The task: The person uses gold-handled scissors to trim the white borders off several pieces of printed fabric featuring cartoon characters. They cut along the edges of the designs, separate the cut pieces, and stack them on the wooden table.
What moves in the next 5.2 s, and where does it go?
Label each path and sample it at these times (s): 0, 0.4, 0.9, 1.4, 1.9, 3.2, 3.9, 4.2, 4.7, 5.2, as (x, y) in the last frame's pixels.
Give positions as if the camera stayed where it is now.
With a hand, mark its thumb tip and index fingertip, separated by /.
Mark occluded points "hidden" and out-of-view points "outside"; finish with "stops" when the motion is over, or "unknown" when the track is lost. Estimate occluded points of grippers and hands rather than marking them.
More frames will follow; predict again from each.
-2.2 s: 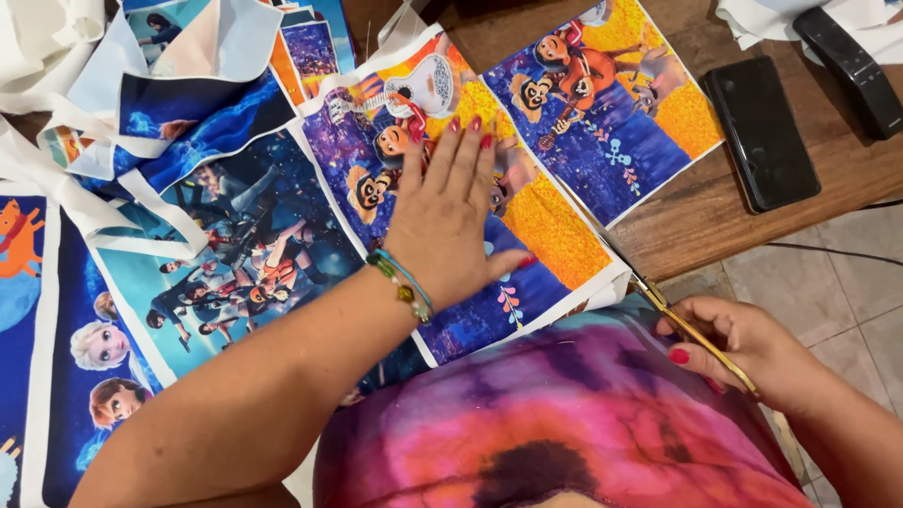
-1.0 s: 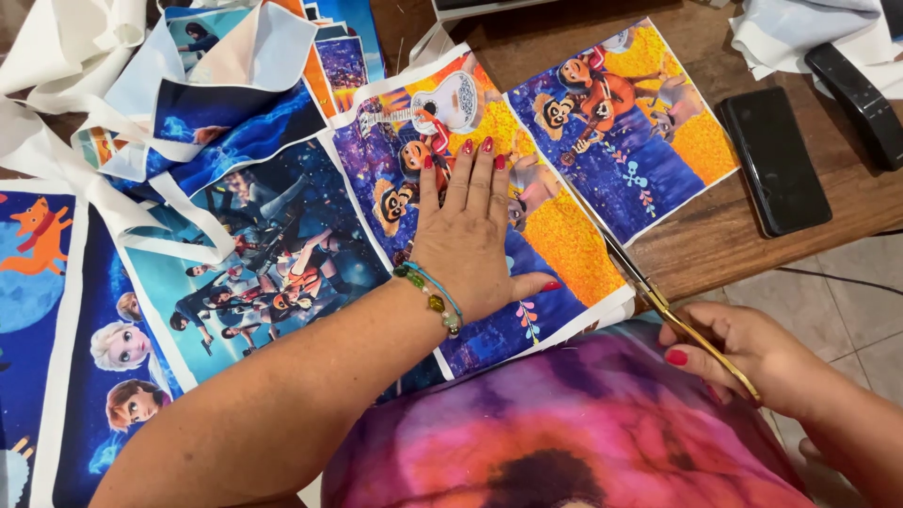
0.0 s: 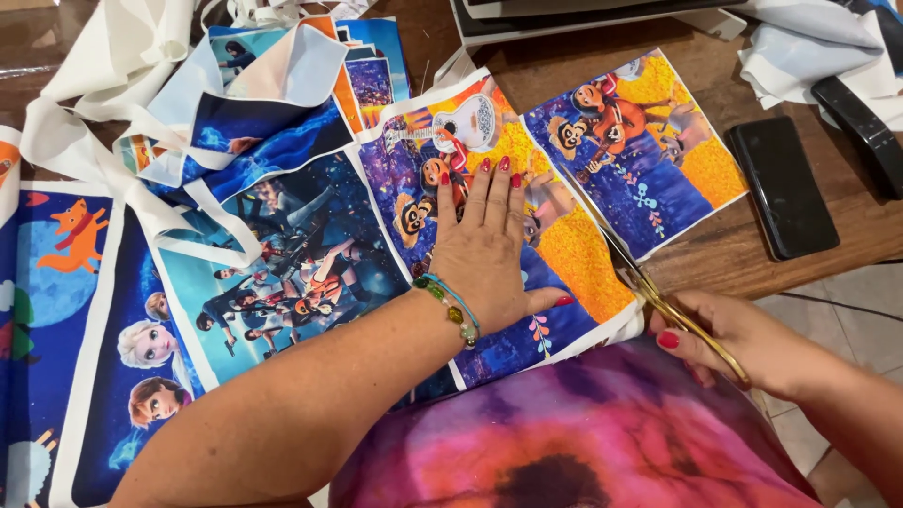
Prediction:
gold-handled scissors: (642, 284) (635, 270) (626, 254) (623, 248) (621, 236) (605, 220) (596, 204) (585, 190) (579, 179) (575, 177)
right hand: (661, 339)/(660, 338) (652, 326)/(663, 334) (637, 300)/(647, 311) (636, 294)/(640, 306) (632, 282)/(650, 291) (610, 255)/(636, 270) (604, 242)/(628, 252) (594, 229)/(615, 244) (588, 216)/(612, 231) (579, 208)/(601, 226)

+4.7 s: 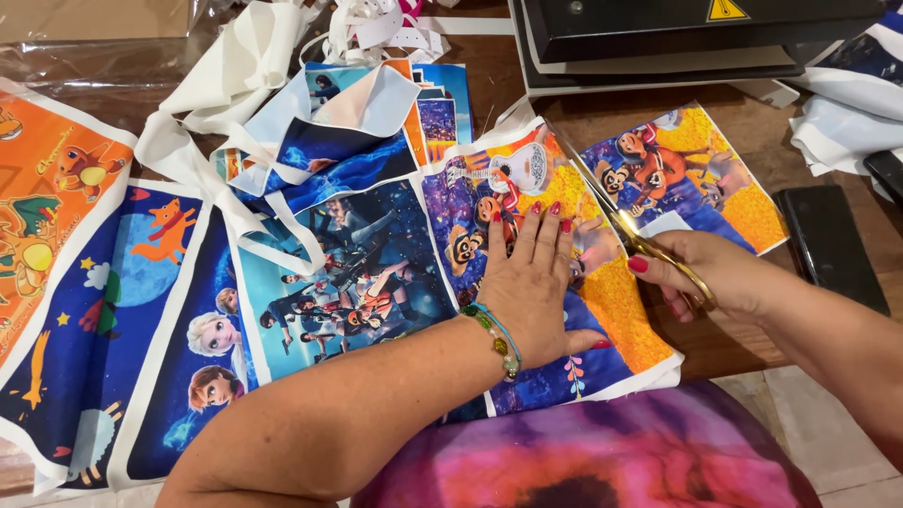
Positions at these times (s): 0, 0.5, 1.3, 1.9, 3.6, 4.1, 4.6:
gold-handled scissors: (626, 229) (623, 226) (747, 372) (864, 385) hidden hidden (731, 269)
large fabric sheet with several cartoon panels: (350, 279) (350, 279) (358, 270) (291, 333) stops
small Coco print fabric piece: (683, 185) (683, 185) (683, 185) (703, 208) (447, 399) (446, 358) (456, 359)
left hand: (608, 342)/(571, 230) (608, 344)/(571, 232) (571, 316)/(548, 221) (673, 159)/(662, 144) (415, 312)/(437, 287) (446, 293)/(458, 265) (451, 275)/(473, 247)
right hand: (633, 265)/(656, 282) (625, 257)/(645, 275) (793, 436)/(734, 407) outside/(820, 410) unknown

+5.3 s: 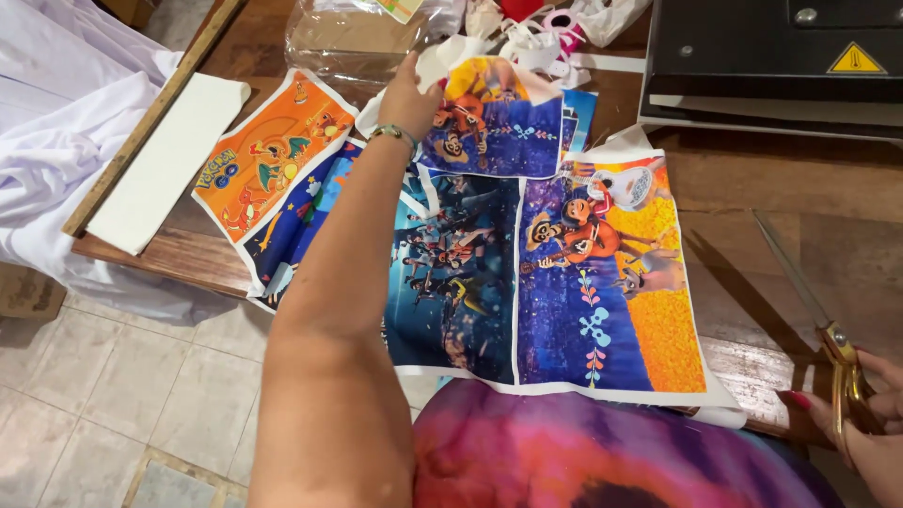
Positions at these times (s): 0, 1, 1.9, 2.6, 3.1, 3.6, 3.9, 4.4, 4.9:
gold-handled scissors: (838, 343) (868, 424) outside outside outside (879, 482) (787, 439) (843, 419) (787, 368)
large fabric sheet with several cartoon panels: (444, 268) (433, 244) (443, 246) (457, 228) (442, 233) (436, 238) stops
small Coco print fabric piece: (491, 120) (473, 125) stops
white fabric border strip: (721, 409) (721, 409) (721, 409) (859, 284) (841, 272) (836, 285) stops
left hand: (438, 86)/(413, 53) (591, 325)/(609, 259) (655, 400)/(707, 354) (698, 272)/(678, 189) (623, 310)/(633, 238) (620, 333)/(647, 279) (609, 308)/(640, 286) (608, 325)/(634, 270) (607, 327)/(630, 272)
right hand: (799, 398)/(841, 351) outside/(886, 439) outside outside outside outside (830, 501)/(789, 487) (883, 499)/(859, 444) (801, 436)/(804, 405)

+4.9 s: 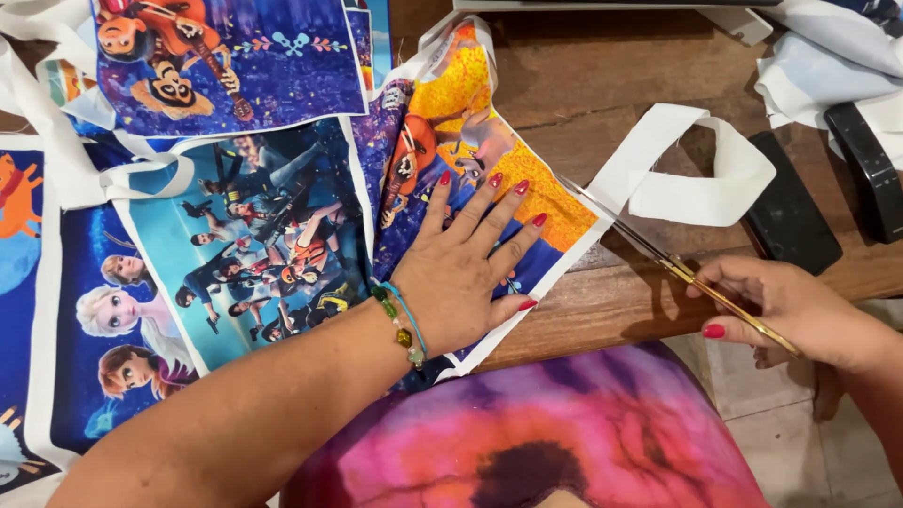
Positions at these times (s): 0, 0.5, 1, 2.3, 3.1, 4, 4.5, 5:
gold-handled scissors: (677, 268) (679, 269) (682, 273) (655, 262) (642, 253) (634, 251) stops
right hand: (704, 330)/(695, 298) (708, 329)/(698, 303) (707, 333)/(700, 306) (676, 323)/(673, 293) (660, 321)/(659, 276) (647, 318)/(654, 291) (646, 317)/(651, 279) (643, 313)/(649, 287)

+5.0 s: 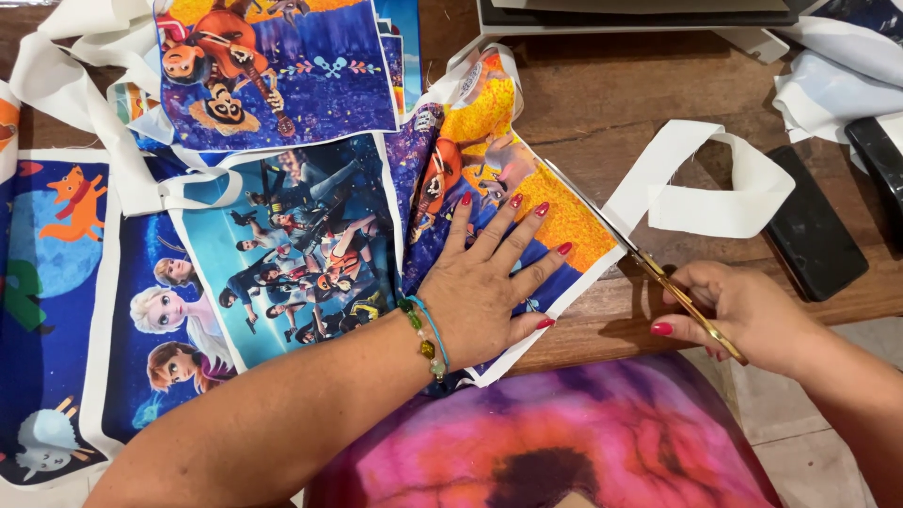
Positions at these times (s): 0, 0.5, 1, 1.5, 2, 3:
gold-handled scissors: (648, 262) (759, 270) (789, 278) (829, 307) (837, 323) (757, 259)
white fabric border strip: (704, 183) (704, 183) (691, 202) outside outside outside
robot print fabric with pale backing: (840, 68) (840, 68) (840, 68) (840, 68) (848, 65) outside
left hand: (550, 322)/(563, 253) (602, 285)/(626, 216) (718, 192)/(713, 175) outside (848, 41)/(873, 14) unknown
right hand: (661, 327)/(667, 301) (733, 341)/(745, 288) (774, 358)/(761, 308) (837, 385)/(785, 325) (854, 396)/(800, 333) (727, 317)/(736, 273)

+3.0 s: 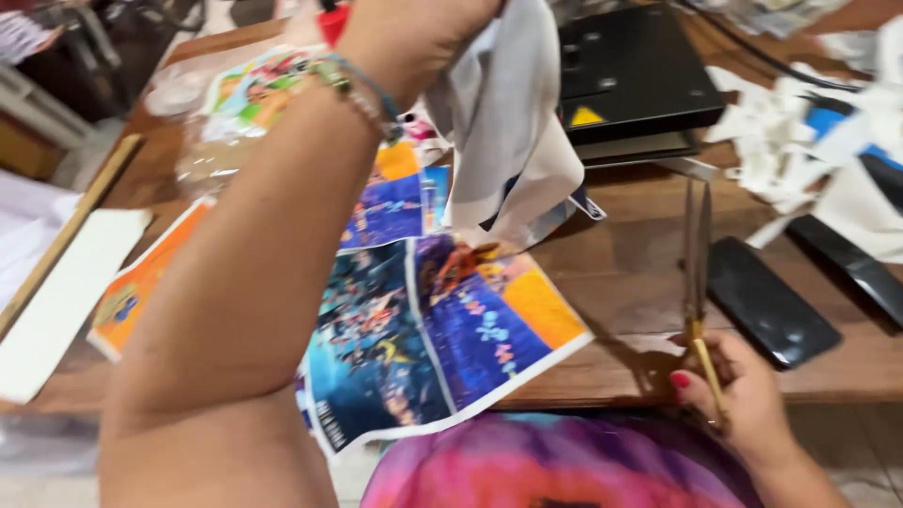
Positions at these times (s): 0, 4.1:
small Coco print fabric piece: (384, 198) (462, 255)
robot print fabric with pale backing: (508, 134) (537, 291)
left hand: (488, 28)/(459, 10) (413, 293)/(417, 292)

